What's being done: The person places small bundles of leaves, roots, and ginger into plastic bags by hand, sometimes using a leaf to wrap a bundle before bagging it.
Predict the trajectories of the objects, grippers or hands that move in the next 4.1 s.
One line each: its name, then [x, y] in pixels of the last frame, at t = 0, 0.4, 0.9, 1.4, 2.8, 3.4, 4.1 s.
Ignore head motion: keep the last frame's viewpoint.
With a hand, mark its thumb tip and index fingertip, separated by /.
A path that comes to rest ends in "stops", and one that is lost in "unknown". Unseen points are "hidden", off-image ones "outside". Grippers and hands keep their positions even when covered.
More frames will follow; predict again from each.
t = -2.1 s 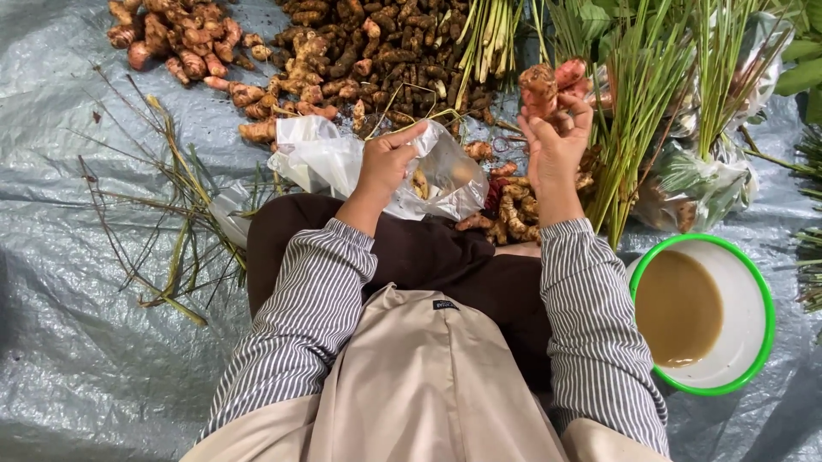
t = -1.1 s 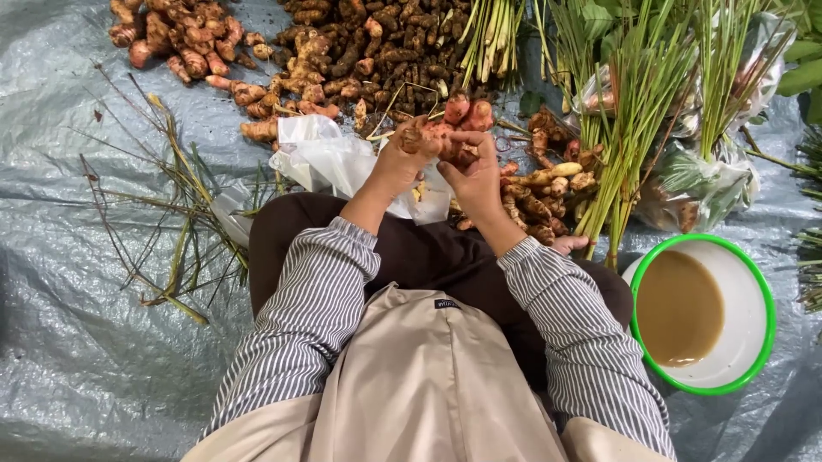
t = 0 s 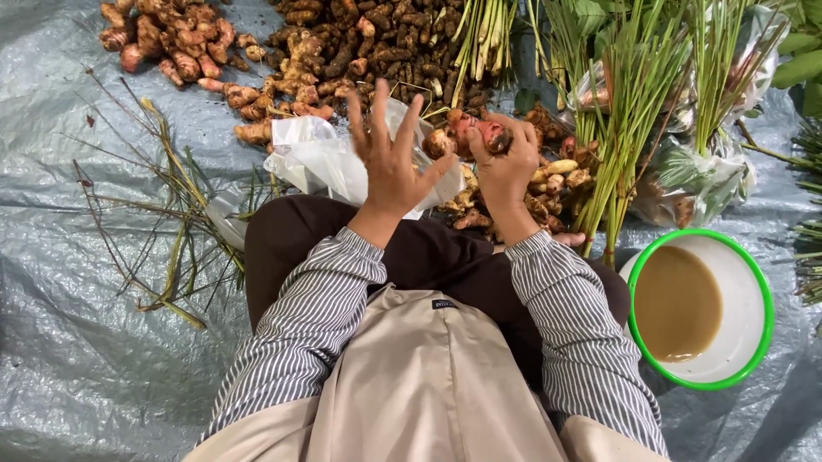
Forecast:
pink galangal root: [467, 135] [439, 146] [434, 158] [433, 164] [429, 164] [466, 148] [449, 172]
left hand: [454, 151]/[421, 97] [449, 157]/[416, 109] [441, 143]/[429, 149] [436, 155]/[436, 145] [431, 156]/[425, 136] [434, 167]/[436, 126] [444, 148]/[447, 180]
right hand: [468, 130]/[488, 120] [436, 146]/[464, 113] [431, 180]/[436, 161] [432, 184]/[437, 168] [438, 166]/[438, 159] [446, 175]/[469, 117] [461, 145]/[467, 170]

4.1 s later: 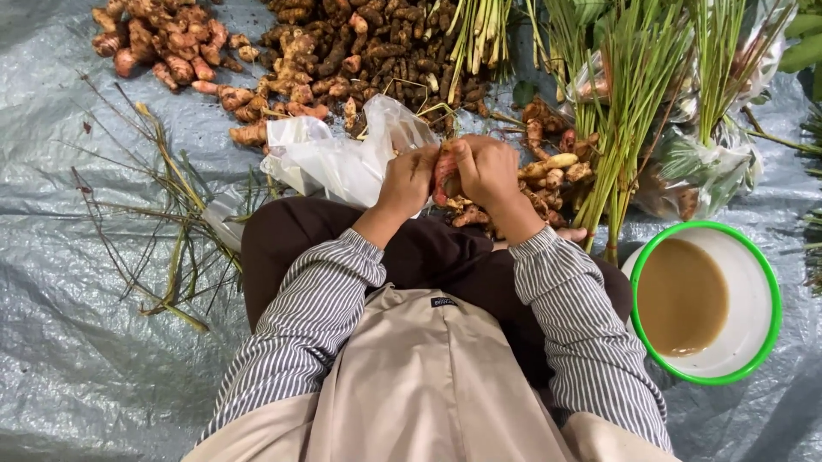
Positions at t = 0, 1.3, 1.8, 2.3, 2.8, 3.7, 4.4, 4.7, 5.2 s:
pink galangal root: [446, 169] [515, 146] stops
clear plastic bag: [397, 139] [416, 156] [421, 160] [422, 162] [420, 163] [423, 167] [429, 175] stops
small galangal piece: hidden hidden hidden hidden [534, 106] hidden [416, 178] stops
bunch of lemongrass stalks: [624, 113] [624, 113] [624, 113] [624, 113] [624, 113] [624, 113] [624, 113] [620, 123] [689, 130]
left hand: [440, 145]/[444, 177] [397, 131]/[379, 124] [415, 139]/[392, 123] [389, 116]/[390, 123] [434, 147]/[395, 108] [395, 124]/[409, 111] [398, 130]/[414, 122] [399, 132]/[412, 122] [405, 135]/[414, 124]
right hand: [457, 142]/[463, 167] [473, 216]/[491, 194] [461, 211]/[483, 209] [492, 195]/[506, 189] [534, 112]/[541, 121] [409, 190]/[399, 153] [596, 149]/[631, 152] [592, 154]/[627, 149] [722, 99]/[720, 106]

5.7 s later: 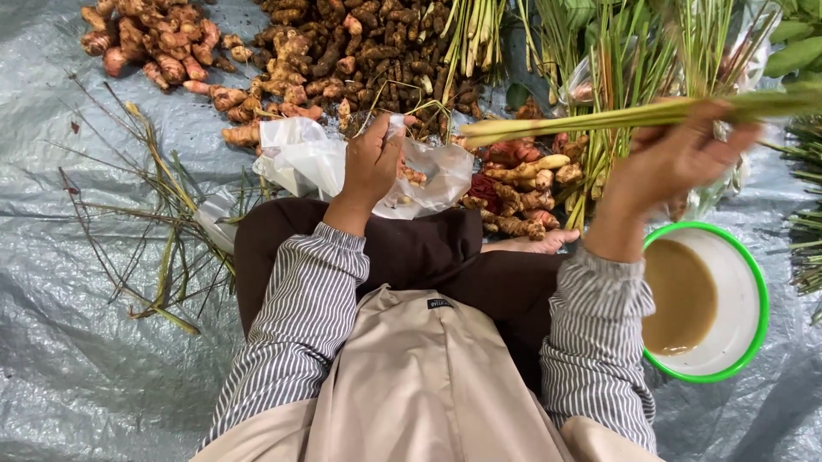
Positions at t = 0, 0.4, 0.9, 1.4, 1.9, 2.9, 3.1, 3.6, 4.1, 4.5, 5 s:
clear plastic bag: [426, 173] [428, 175] [407, 192] [411, 176] [413, 175] [438, 156] stops
small galangal piece: [412, 175] [412, 175] hidden hidden hidden [419, 150] stops
bunch of lemongrass stalks: [649, 115] [540, 92] [395, 98] [358, 94] [363, 91] [382, 63] [375, 60] [369, 58] [372, 51] [372, 62] [369, 62]
left hand: [399, 132]/[413, 120] [405, 131]/[417, 121] [422, 148]/[399, 153] [403, 137]/[389, 156] [404, 143]/[385, 163] [406, 145]/[395, 155] [405, 144]/[391, 159] [400, 144]/[389, 154] stops
right hand: [721, 105]/[760, 90] [535, 88]/[542, 84] [403, 154]/[417, 117] [437, 154]/[446, 162] [434, 159]/[440, 148] outside outside outside outside outside outside

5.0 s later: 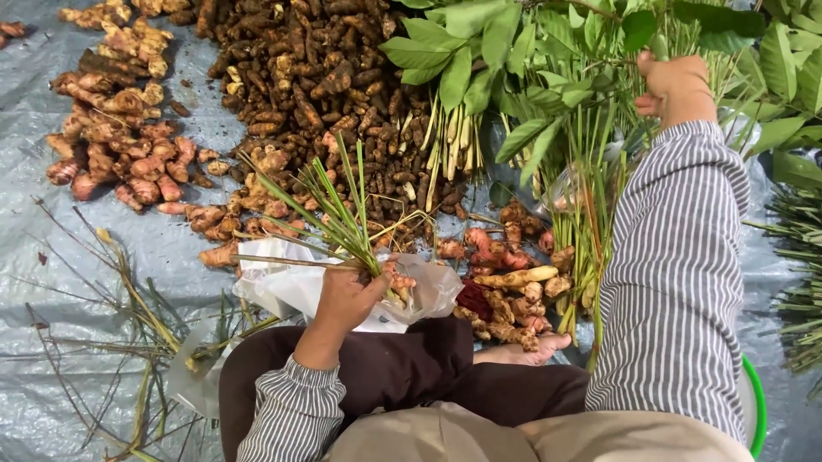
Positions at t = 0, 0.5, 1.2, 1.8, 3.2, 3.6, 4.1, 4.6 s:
clear plastic bag: [421, 289] [422, 287] [416, 295] [391, 304] [405, 299] [401, 297] [399, 292] [408, 320]
bunch of lemongrass stalks: [351, 237] [351, 235] [346, 212] [349, 206] [350, 202] [375, 196] [345, 199] [384, 203]
leafy branch: [514, 54] [505, 56] [498, 107] stops
sprig of dark green leaves: [706, 23] [675, 55] [561, 106] [414, 239] [408, 278] [403, 269] [390, 253] [411, 315]
left hand: [387, 275]/[380, 281] [387, 273]/[378, 282] [390, 266]/[385, 277] [395, 264]/[374, 273] [394, 263]/[364, 238] [392, 269]/[374, 235] [389, 275]/[357, 280] [429, 306]/[402, 291]
right hand: [643, 64]/[658, 81] [673, 62]/[675, 57] [494, 141]/[503, 132] [417, 296]/[421, 298] [437, 309]/[449, 296] [402, 284]/[410, 252] [411, 275]/[416, 253] [418, 295]/[412, 256]

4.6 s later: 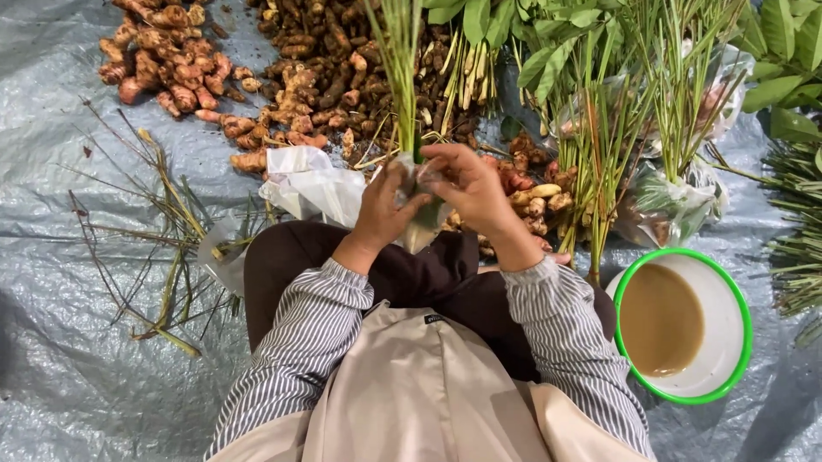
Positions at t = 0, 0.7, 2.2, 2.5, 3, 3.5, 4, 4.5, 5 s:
clear plastic bag: [420, 209] [426, 210] [419, 217] [417, 221] [407, 217] [417, 223] [418, 217] [438, 218] [437, 224]
bunch of lemongrass stalks: [405, 96] [391, 109] [426, 114] [425, 114] [392, 107] [423, 108] [387, 116] [387, 114] [394, 113]
sprig of dark green leaves: [423, 205] [432, 202] [417, 222] [416, 219] [411, 215] [419, 218] [413, 214] [439, 220] [439, 229]
left hand: [439, 196]/[415, 187] [424, 220]/[399, 218] [410, 185]/[417, 167] [414, 180]/[416, 180] [408, 183]/[389, 187] [407, 171]/[415, 176] [378, 163]/[386, 168] [432, 186]/[415, 168] [439, 198]/[433, 157]
right hand: [430, 187]/[427, 147] [458, 160]/[450, 168] [432, 221]/[429, 218] [417, 223]/[421, 211] [417, 220]/[419, 208] [425, 222]/[399, 184] [433, 185]/[417, 180] [453, 156]/[471, 166] [436, 180]/[447, 156]

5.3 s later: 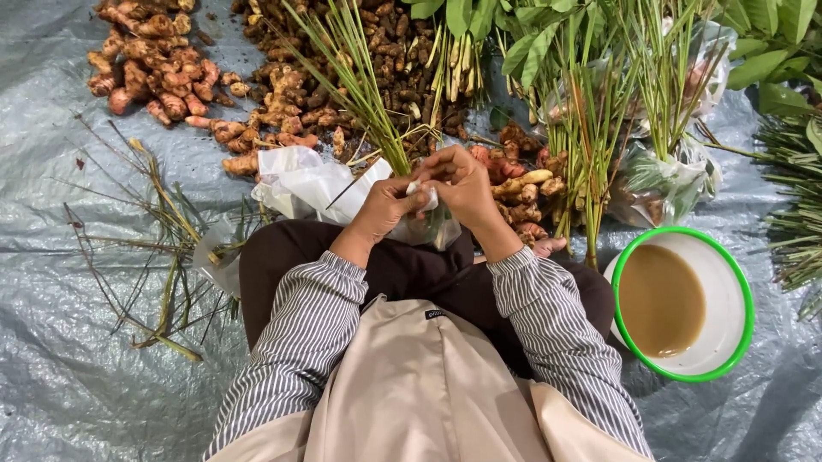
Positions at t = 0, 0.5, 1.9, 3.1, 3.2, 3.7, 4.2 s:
left hand: [427, 193]/[428, 176] [411, 178]/[420, 182] [401, 175]/[406, 195] [388, 164]/[399, 178] [389, 160]/[400, 178] [414, 174]/[417, 174] [422, 188]/[403, 132]
right hand: [418, 182]/[427, 160] [413, 194]/[407, 152] [422, 190]/[410, 194] [428, 201]/[436, 210] [432, 193]/[436, 200] [426, 182]/[423, 171] [427, 173]/[428, 166]

